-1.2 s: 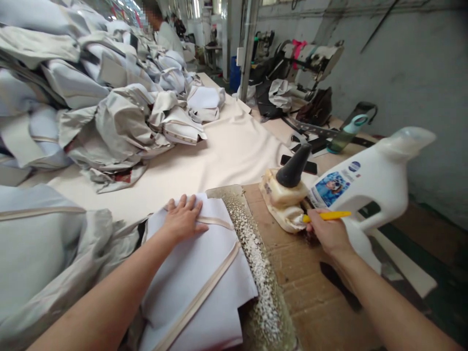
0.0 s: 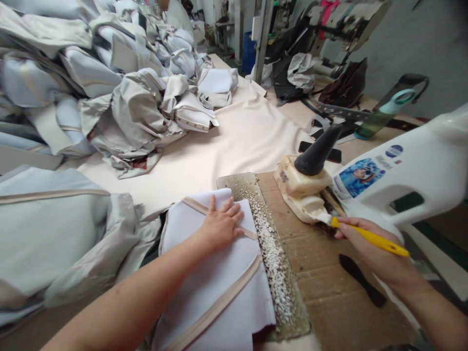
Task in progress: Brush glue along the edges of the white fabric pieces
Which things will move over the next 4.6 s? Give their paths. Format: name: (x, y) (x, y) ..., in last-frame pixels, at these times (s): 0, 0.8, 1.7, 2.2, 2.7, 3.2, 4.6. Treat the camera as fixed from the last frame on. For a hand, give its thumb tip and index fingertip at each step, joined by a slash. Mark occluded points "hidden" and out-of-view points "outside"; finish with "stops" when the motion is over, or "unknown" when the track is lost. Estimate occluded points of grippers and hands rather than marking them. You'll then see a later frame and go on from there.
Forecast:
yellow-handled glue brush: (362, 234) (276, 208) (265, 199) (275, 229) (290, 273) (306, 318) (285, 285)
white fabric bag piece with beige strips and grey lining: (208, 273) (208, 272) (208, 273) (209, 274) (211, 272) (211, 266) (201, 266)
left hand: (247, 229)/(247, 215) (244, 233)/(242, 216) (243, 234)/(242, 217) (244, 234)/(242, 217) (245, 234)/(242, 218) (245, 234)/(243, 217) (245, 341)/(256, 306)
right hand: (343, 222)/(340, 221) (263, 202)/(262, 207) (255, 195)/(255, 201) (262, 226)/(265, 234) (271, 262)/(275, 275) (282, 298)/(286, 317) (275, 276)/(274, 281)

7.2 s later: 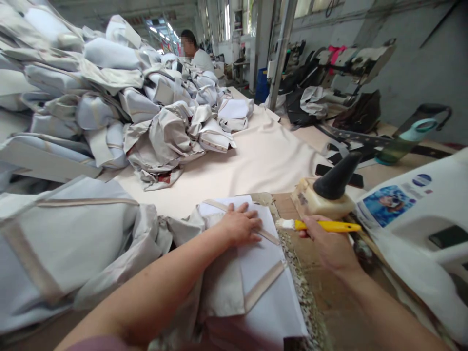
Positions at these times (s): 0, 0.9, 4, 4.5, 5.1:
yellow-handled glue brush: (319, 225) hidden hidden hidden (332, 240)
white fabric bag piece with beige strips and grey lining: (238, 273) (240, 255) hidden hidden (231, 282)
left hand: (263, 244)/(264, 225) (254, 250)/(255, 235) unknown

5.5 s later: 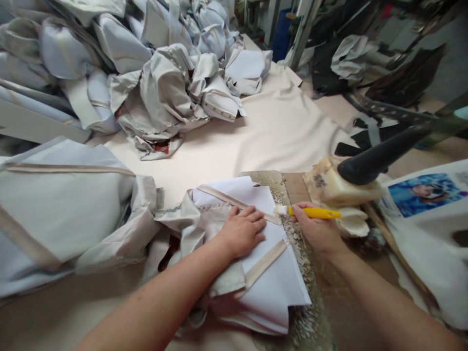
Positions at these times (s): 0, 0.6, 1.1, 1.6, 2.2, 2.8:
yellow-handled glue brush: (307, 212) (308, 224) (308, 227) (326, 252) (340, 311) (366, 338)
white fabric bag piece with beige strips and grey lining: (234, 253) (236, 251) (235, 253) (229, 249) (224, 249) (225, 250)
left hand: (265, 237)/(267, 224) (265, 236)/(267, 224) (266, 238)/(268, 224) (287, 292)/(285, 266) stops
right hand: (292, 207)/(292, 213) (295, 217)/(298, 228) (296, 218)/(297, 229) (303, 241)/(308, 256) (316, 290)/(324, 312) (330, 316)/(335, 336)

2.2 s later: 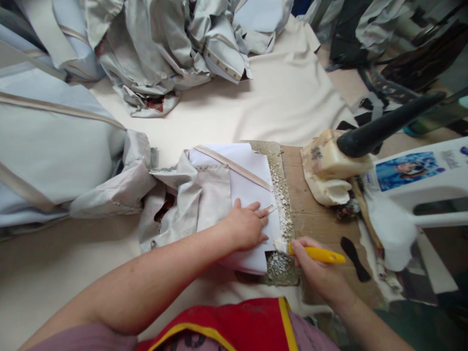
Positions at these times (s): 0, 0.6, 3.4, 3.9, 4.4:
yellow-handled glue brush: (310, 253) (326, 269) hidden (223, 140) (260, 88)
white fabric bag piece with beige strips and grey lining: (216, 207) (216, 211) outside (24, 206) outside
left hand: (268, 239)/(270, 223) (267, 240)/(269, 224) (69, 274)/(63, 267) (132, 174)/(150, 160) unknown
right hand: (294, 238)/(297, 254) (302, 256)/(302, 270) unknown

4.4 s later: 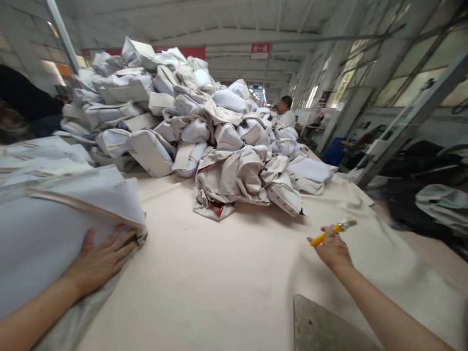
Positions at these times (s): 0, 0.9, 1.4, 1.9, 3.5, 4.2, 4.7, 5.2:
yellow-handled glue brush: (331, 232) (327, 297) outside hidden hidden hidden hidden hidden
white fabric bag piece with beige strips and grey lining: (79, 275) (50, 243) outside (112, 262) stops
white fabric bag piece with beige strips and grey lining: (283, 187) (280, 256) outside outside outside outside outside outside
right hand: (309, 236)/(321, 227) (312, 317)/(306, 298) unknown

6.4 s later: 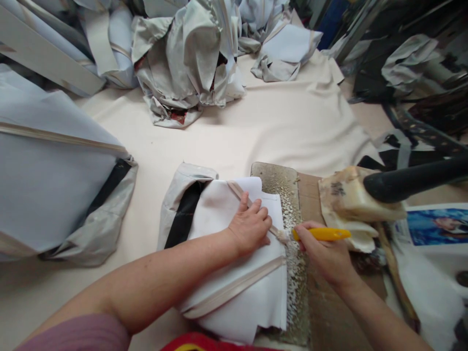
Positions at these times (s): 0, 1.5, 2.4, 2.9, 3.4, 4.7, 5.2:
yellow-handled glue brush: (314, 234) (326, 291) outside outside (352, 346) (343, 202) hidden
white fabric bag piece with beige strips and grey lining: (228, 253) (229, 249) (228, 245) (229, 244) (228, 256) (231, 259) (227, 200)
left hand: (269, 242)/(267, 222) (270, 241)/(266, 224) (270, 240)/(266, 224) (271, 241)/(266, 224) (260, 218)/(260, 201) (233, 190)/(235, 186) (242, 255)/(233, 248)
right hand: (297, 225)/(298, 235) (305, 271)/(304, 284) outside outside (324, 316)/(314, 311) (333, 190)/(322, 198) unknown

